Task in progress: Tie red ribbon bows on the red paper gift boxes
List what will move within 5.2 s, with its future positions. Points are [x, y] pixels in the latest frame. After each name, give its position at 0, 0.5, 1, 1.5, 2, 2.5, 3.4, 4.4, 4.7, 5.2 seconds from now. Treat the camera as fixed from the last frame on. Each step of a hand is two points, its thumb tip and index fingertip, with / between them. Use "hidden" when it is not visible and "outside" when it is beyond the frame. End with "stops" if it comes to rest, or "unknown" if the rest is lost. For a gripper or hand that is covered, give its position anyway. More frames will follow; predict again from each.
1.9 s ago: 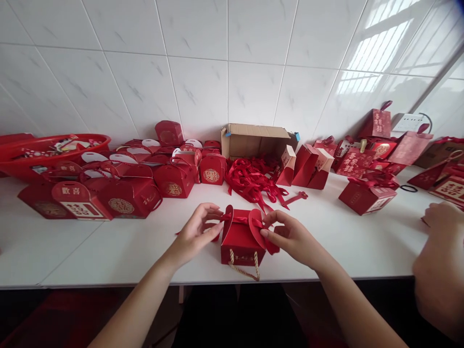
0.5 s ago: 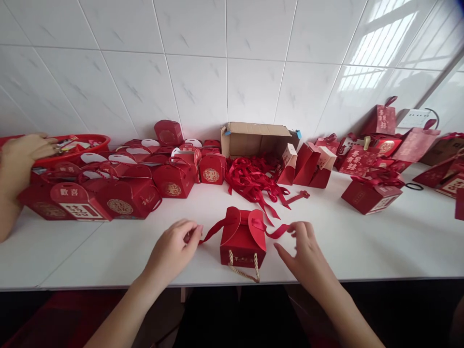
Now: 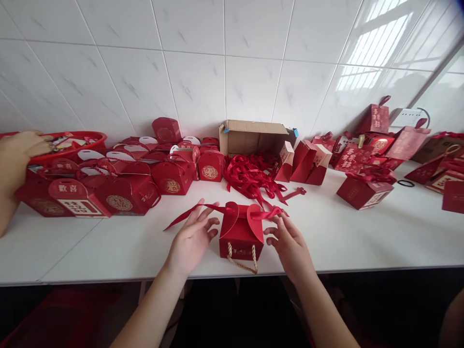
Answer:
left hand: [210, 218]/[210, 202] [196, 212]/[198, 221] [177, 181]/[181, 186] [211, 123]/[220, 129] [229, 121]/[239, 144] [241, 157]/[241, 150] [182, 217]/[181, 213] [234, 221]/[223, 227] [231, 222]/[212, 228] [251, 218]/[244, 206]
right hand: [277, 220]/[272, 213] [284, 215]/[282, 218] [308, 183]/[299, 183] [289, 135]/[278, 147] [286, 123]/[277, 137] [261, 154]/[245, 156] [312, 222]/[309, 216] [258, 217]/[273, 228] [264, 216]/[276, 230] [272, 211]/[269, 220]

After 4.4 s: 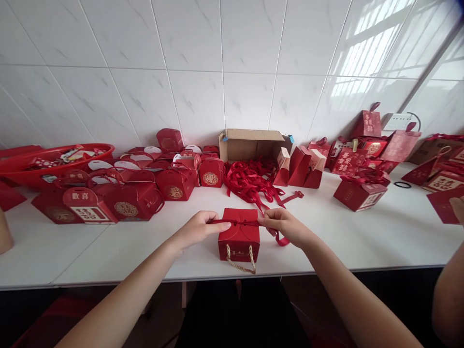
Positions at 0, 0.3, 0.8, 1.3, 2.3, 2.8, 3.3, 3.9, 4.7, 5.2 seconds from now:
red satin ribbon: [240, 223] [239, 222] [247, 215] [246, 216] [238, 213] [236, 209] [240, 211] [240, 211] [239, 213] [239, 216]
left hand: [233, 223]/[223, 229] [230, 224]/[213, 230] [249, 219]/[242, 208] [240, 202]/[233, 195] [246, 191]/[243, 207] [232, 197]/[237, 193] [245, 204]/[253, 202] [234, 209]/[234, 214] [236, 218]/[236, 217] [234, 218]/[236, 216]
right hand: [256, 219]/[270, 229] [261, 218]/[273, 231] [266, 211]/[264, 220] [249, 214]/[245, 213] [235, 222]/[237, 231] [239, 212]/[239, 229] [236, 219]/[235, 225] [243, 212]/[252, 209] [242, 219]/[238, 213] [239, 221]/[236, 224]

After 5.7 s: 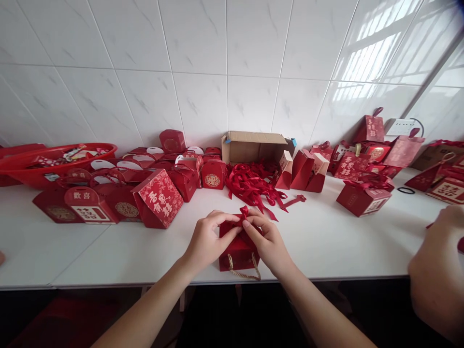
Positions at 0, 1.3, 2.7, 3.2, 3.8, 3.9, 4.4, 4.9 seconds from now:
red gift box with gold rope handles: [239, 249] [243, 256] [241, 262] [243, 261] [243, 261] [243, 261] [245, 260] [255, 259]
red satin ribbon: [244, 217] [248, 233] [249, 238] [250, 240] [250, 239] [250, 239] [252, 239] [260, 239]
left hand: [238, 226]/[240, 221] [225, 234]/[233, 237] [246, 233]/[239, 237] [249, 242]/[245, 238] [250, 234]/[242, 241] [251, 237]/[244, 241] [250, 244]/[241, 243] [251, 250]/[256, 248]
right hand: [245, 221]/[240, 228] [267, 224]/[247, 221] [267, 236]/[252, 228] [266, 231]/[259, 232] [268, 233]/[266, 234] [268, 234]/[268, 236] [274, 231]/[275, 233] [288, 249]/[279, 248]

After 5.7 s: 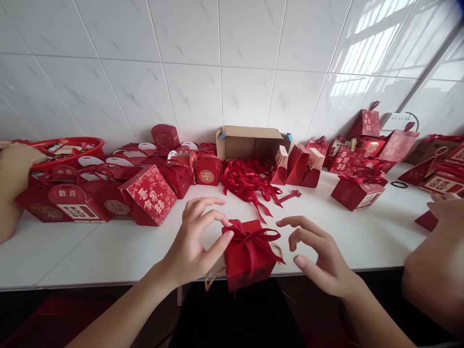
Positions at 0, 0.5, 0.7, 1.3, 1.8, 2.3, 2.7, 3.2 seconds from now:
red gift box with gold rope handles: [247, 256] [248, 258] [248, 255] [316, 231] [356, 207] stops
red satin ribbon: [248, 238] [256, 239] [251, 236] [323, 216] [363, 192] stops
red floral-print tapered gift box: [149, 196] [149, 196] [149, 196] [150, 193] [165, 199] [226, 182] [236, 167] [236, 169]
left hand: [226, 229]/[227, 227] [254, 239]/[252, 239] [239, 231]/[239, 214] [173, 211]/[155, 192] [168, 198]/[160, 195] [228, 196]/[218, 181] [234, 189]/[229, 178] [232, 190]/[230, 179]
right hand: [289, 255]/[292, 254] [269, 232]/[263, 232] [277, 241]/[271, 221] [317, 246]/[335, 211] [292, 228]/[311, 204] [226, 204]/[227, 182] [241, 172]/[248, 164] [243, 183]/[246, 166]

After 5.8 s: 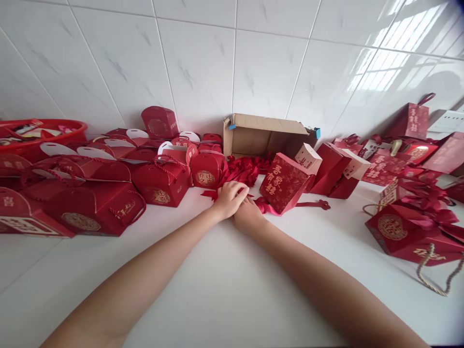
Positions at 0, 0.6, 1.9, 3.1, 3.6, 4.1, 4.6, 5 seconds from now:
dark red leather handle strap: [312, 204] [312, 204] [299, 212] [304, 210] [315, 209] [284, 212] [305, 226] [297, 221]
pile of red ribbons: [243, 180] [242, 188] [240, 183] [234, 190] stops
left hand: [247, 190]/[249, 191] [248, 202]/[247, 194] [261, 203]/[261, 183] [271, 205]/[273, 197] [288, 221]/[291, 218] [279, 211]/[279, 212] [276, 225]/[274, 222] [273, 211]/[271, 209]
right hand: [229, 212]/[226, 201] [289, 193]/[317, 171] [304, 214]/[300, 218] [306, 210]/[307, 205] [297, 221]/[299, 214] [285, 216]/[284, 212] [273, 228]/[269, 227] [269, 214]/[266, 215]

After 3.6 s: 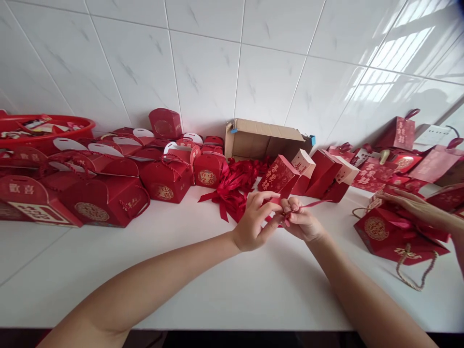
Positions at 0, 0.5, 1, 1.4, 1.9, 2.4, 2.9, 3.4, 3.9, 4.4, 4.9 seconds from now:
red floral-print tapered gift box: [278, 179] [278, 179] [278, 179] [278, 179] [279, 181] [273, 186] [278, 200] [286, 211] [290, 216] [290, 212] [289, 217]
dark red leather handle strap: [304, 206] [279, 209] [296, 223] [289, 219] [333, 207] [311, 220] [318, 224] [323, 221] [316, 247] [314, 251] [303, 256]
left hand: [281, 217]/[284, 215] [274, 209]/[274, 211] [271, 222]/[269, 220] [268, 210]/[267, 209] [268, 210]/[266, 194] [259, 185]/[244, 160] [265, 190]/[268, 185] [274, 197]/[279, 196] [295, 222]/[284, 204] [272, 199]/[281, 165] [276, 230]/[308, 217]
right hand: [289, 217]/[291, 213] [279, 213]/[279, 210] [268, 224]/[264, 224] [265, 212]/[262, 213] [304, 189]/[309, 185] [273, 211]/[273, 207] [285, 198]/[285, 195] [286, 199]/[286, 193] [280, 213]/[288, 216] [278, 215]/[284, 219] [280, 213]/[285, 215]

